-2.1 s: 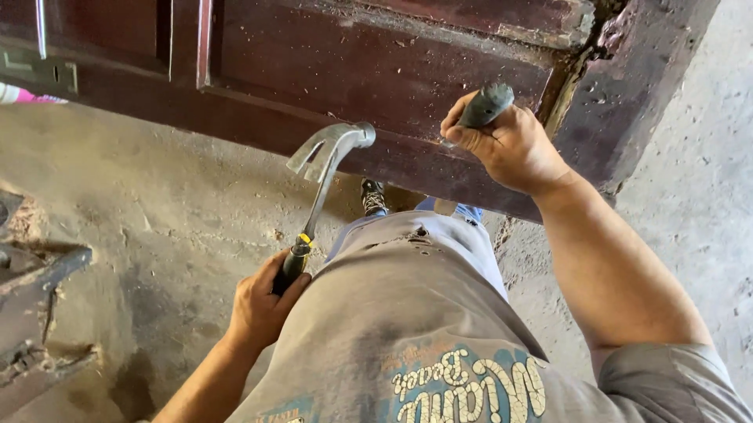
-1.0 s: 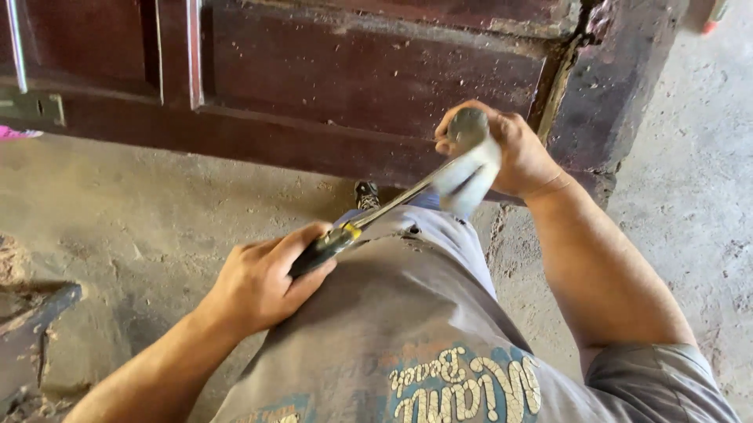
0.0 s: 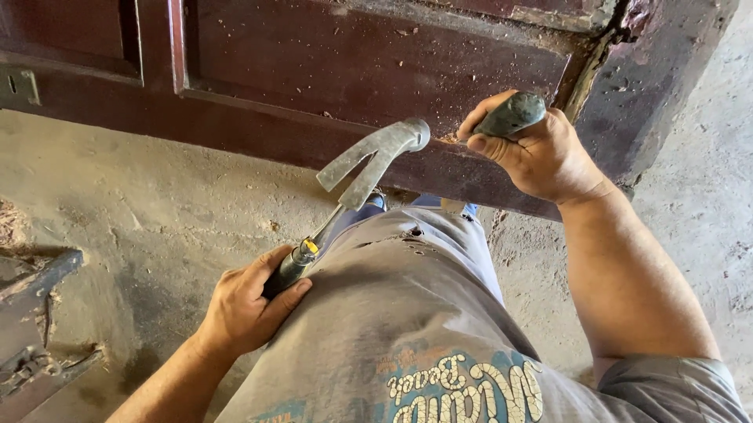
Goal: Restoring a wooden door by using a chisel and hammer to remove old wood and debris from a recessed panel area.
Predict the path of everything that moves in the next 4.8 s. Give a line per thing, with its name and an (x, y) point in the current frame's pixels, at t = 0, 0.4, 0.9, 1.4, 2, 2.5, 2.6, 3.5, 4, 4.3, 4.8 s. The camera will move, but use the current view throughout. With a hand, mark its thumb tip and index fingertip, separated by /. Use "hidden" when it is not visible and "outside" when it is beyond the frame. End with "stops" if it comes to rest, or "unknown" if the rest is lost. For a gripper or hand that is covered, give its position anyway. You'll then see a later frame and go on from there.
claw hammer with black and yellow grip: (329, 221) (330, 217) (330, 217) (387, 203) (343, 230) (330, 226) (333, 227) (349, 219) (408, 183) (395, 214) (348, 210)
chisel with dark handle: (501, 120) (500, 123) (495, 124) (504, 131) (516, 138) (509, 137) (508, 137) (514, 132) (506, 143) (525, 143) (497, 133)
left hand: (303, 286)/(288, 248) (304, 285)/(289, 246) (303, 284)/(291, 244) (318, 278)/(317, 241) (308, 296)/(297, 252) (305, 300)/(291, 259) (307, 301)/(292, 261) (319, 294)/(307, 253) (343, 270)/(342, 229) (343, 292)/(337, 248) (312, 289)/(306, 248)
right hand: (469, 139)/(466, 131) (469, 144)/(465, 133) (464, 146)/(461, 133) (467, 147)/(471, 147) (481, 158)/(479, 138) (475, 159)/(472, 144) (476, 159)/(473, 144) (481, 155)/(478, 141) (473, 165)/(472, 156) (477, 158)/(482, 152) (469, 147)/(465, 137)

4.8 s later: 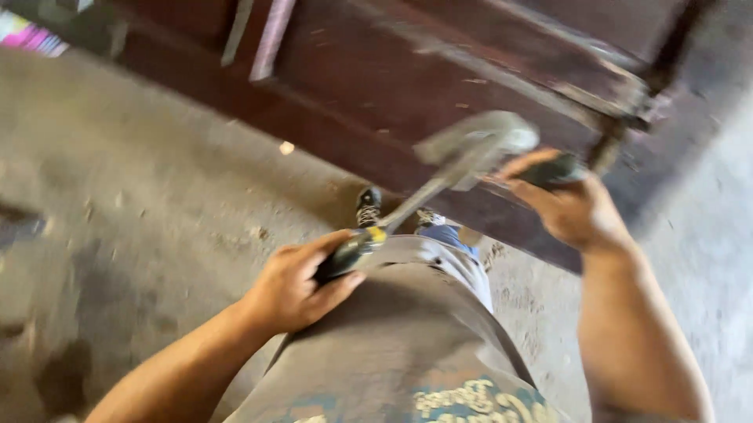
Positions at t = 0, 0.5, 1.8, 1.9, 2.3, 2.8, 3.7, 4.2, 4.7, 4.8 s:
claw hammer with black and yellow grip: (404, 211) (441, 225) (557, 275) (551, 280) (419, 216) (352, 201) (391, 204) (395, 203) (405, 213) (409, 220)
chisel with dark handle: (541, 174) hidden (666, 264) (656, 262) (565, 175) (546, 172) (557, 167) (558, 167) (549, 170) (549, 168)
left hand: (355, 277)/(355, 239) (382, 276)/(386, 242) (487, 266)/(506, 248) (481, 267)/(501, 248) (375, 249)/(376, 223) (337, 252)/(327, 229) (371, 248)/(363, 221) (370, 247)/(364, 219) (374, 256)/(374, 224) (381, 263)/(383, 227)
right hand: (514, 182)/(512, 173) (519, 189)/(515, 179) (629, 250)/(637, 259) (620, 246)/(628, 259) (532, 174)/(529, 189) (513, 177)/(515, 153) (524, 171)/(527, 157) (527, 169)/(527, 159) (517, 178)/(521, 173) (517, 178)/(521, 178)

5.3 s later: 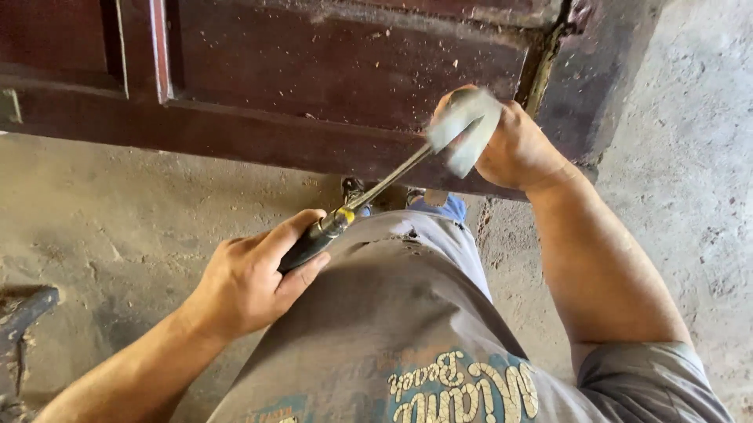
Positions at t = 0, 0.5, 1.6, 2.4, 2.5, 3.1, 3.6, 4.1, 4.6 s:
claw hammer with black and yellow grip: (379, 187) (359, 196) (338, 208) (371, 217) (374, 236) (325, 193) (328, 193) (378, 164) (382, 180)
chisel with dark handle: (468, 121) (469, 135) (483, 105) (474, 114) (465, 121) (526, 118) (491, 103) (483, 105) (509, 106)
left hand: (315, 265)/(312, 220) (311, 274)/(306, 231) (314, 283)/(296, 241) (326, 275)/(320, 235) (327, 277)/(323, 247) (302, 268)/(290, 229) (306, 269)/(290, 228) (322, 244)/(324, 206) (327, 253)/(330, 214)
right hand: (462, 126)/(445, 116) (445, 150)/(442, 129) (458, 128)/(452, 122) (464, 130)/(452, 126) (456, 135)/(451, 149) (497, 133)/(491, 121) (464, 122)/(460, 115) (451, 123)/(456, 121) (470, 126)/(473, 125)

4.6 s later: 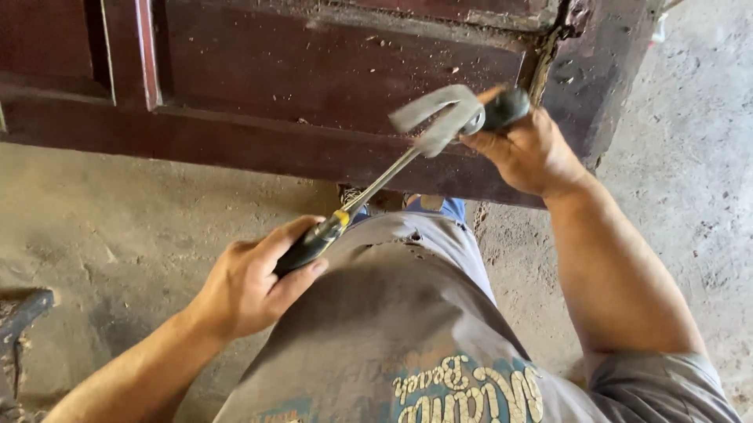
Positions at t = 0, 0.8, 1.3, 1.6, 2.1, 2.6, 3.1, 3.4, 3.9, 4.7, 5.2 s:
claw hammer with black and yellow grip: (373, 188) (338, 195) (344, 198) (348, 197) (356, 187) (389, 178) (345, 188) (347, 192) (357, 191) (394, 203) (384, 204)
chisel with dark handle: (502, 110) (493, 106) (491, 107) (493, 106) (485, 111) (502, 111) (533, 122) (505, 121) (499, 121) (517, 137) (502, 141)
left hand: (318, 263)/(321, 223) (307, 278)/(292, 235) (313, 278)/(299, 234) (315, 276)/(303, 232) (331, 262)/(321, 216) (335, 259)/(333, 213) (313, 272)/(301, 229) (314, 274)/(301, 229) (320, 272)/(310, 224) (337, 274)/(336, 225) (341, 278)/(339, 229)
right hand: (463, 132)/(466, 129) (462, 124)/(460, 124) (460, 126)/(458, 125) (461, 125)/(460, 121) (458, 133)/(458, 127) (467, 133)/(466, 130) (497, 137)/(497, 118) (475, 137)/(472, 126) (471, 141)/(469, 126) (486, 136)/(478, 124) (476, 157)/(483, 150)

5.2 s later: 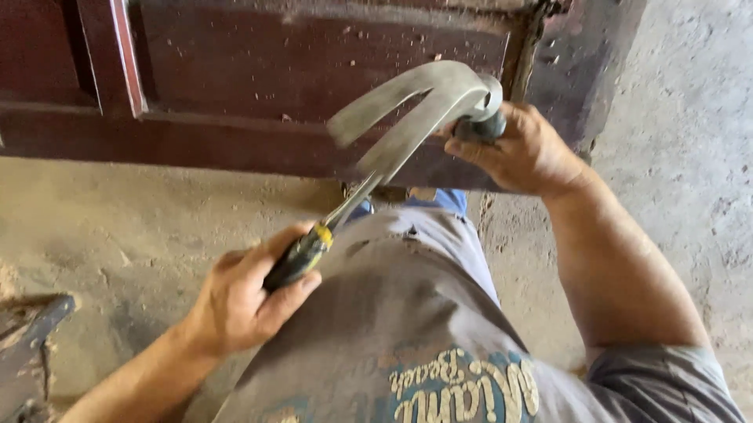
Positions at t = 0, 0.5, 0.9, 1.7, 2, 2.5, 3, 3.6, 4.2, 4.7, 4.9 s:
claw hammer with black and yellow grip: (354, 199) (355, 216) (334, 191) (322, 187) (326, 186) (374, 182) (361, 187) (343, 188) (342, 188) (353, 189) (362, 198)
chisel with dark handle: (480, 127) (488, 124) (495, 121) (465, 107) (467, 107) (489, 102) (479, 109) (515, 131) (490, 106) (488, 103) (492, 112)
left hand: (312, 277)/(307, 227) (315, 275)/(304, 226) (300, 272)/(292, 228) (296, 276)/(279, 231) (298, 273)/(282, 228) (322, 267)/(316, 218) (311, 278)/(312, 232) (308, 272)/(302, 226) (310, 275)/(297, 227) (314, 273)/(304, 224) (323, 270)/(316, 221)
right hand: (453, 145)/(462, 137) (494, 97)/(471, 96) (447, 139)/(451, 116) (436, 130)/(435, 114) (437, 130)/(437, 116) (440, 133)/(441, 116) (439, 134)/(434, 127) (471, 145)/(478, 122) (459, 128)/(458, 118) (457, 131)/(457, 112) (458, 135)/(459, 111)

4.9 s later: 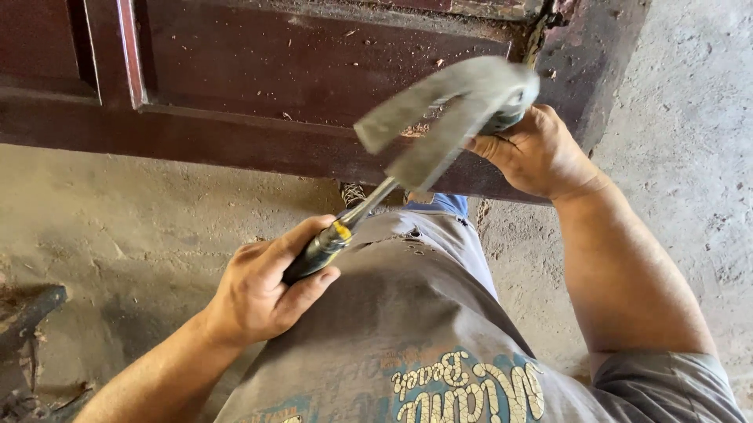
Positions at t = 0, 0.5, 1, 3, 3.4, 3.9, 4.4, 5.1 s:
claw hammer with black and yellow grip: (373, 200) (393, 178) (402, 201) (352, 251) (363, 207) (367, 196) (376, 178) (383, 178)
chisel with dark handle: (504, 119) (499, 127) (494, 134) hidden (513, 125) (509, 112) (519, 115) (513, 111)
left hand: (331, 270)/(326, 221) (330, 263)/(326, 206) (331, 272)/(329, 226) (313, 301)/(336, 232) (314, 292)/(310, 239) (320, 275)/(318, 226) (329, 260)/(325, 213) (335, 256)/(337, 212)
right hand: (469, 140)/(471, 117) (466, 140)/(462, 128) (466, 145)/(454, 134) unknown

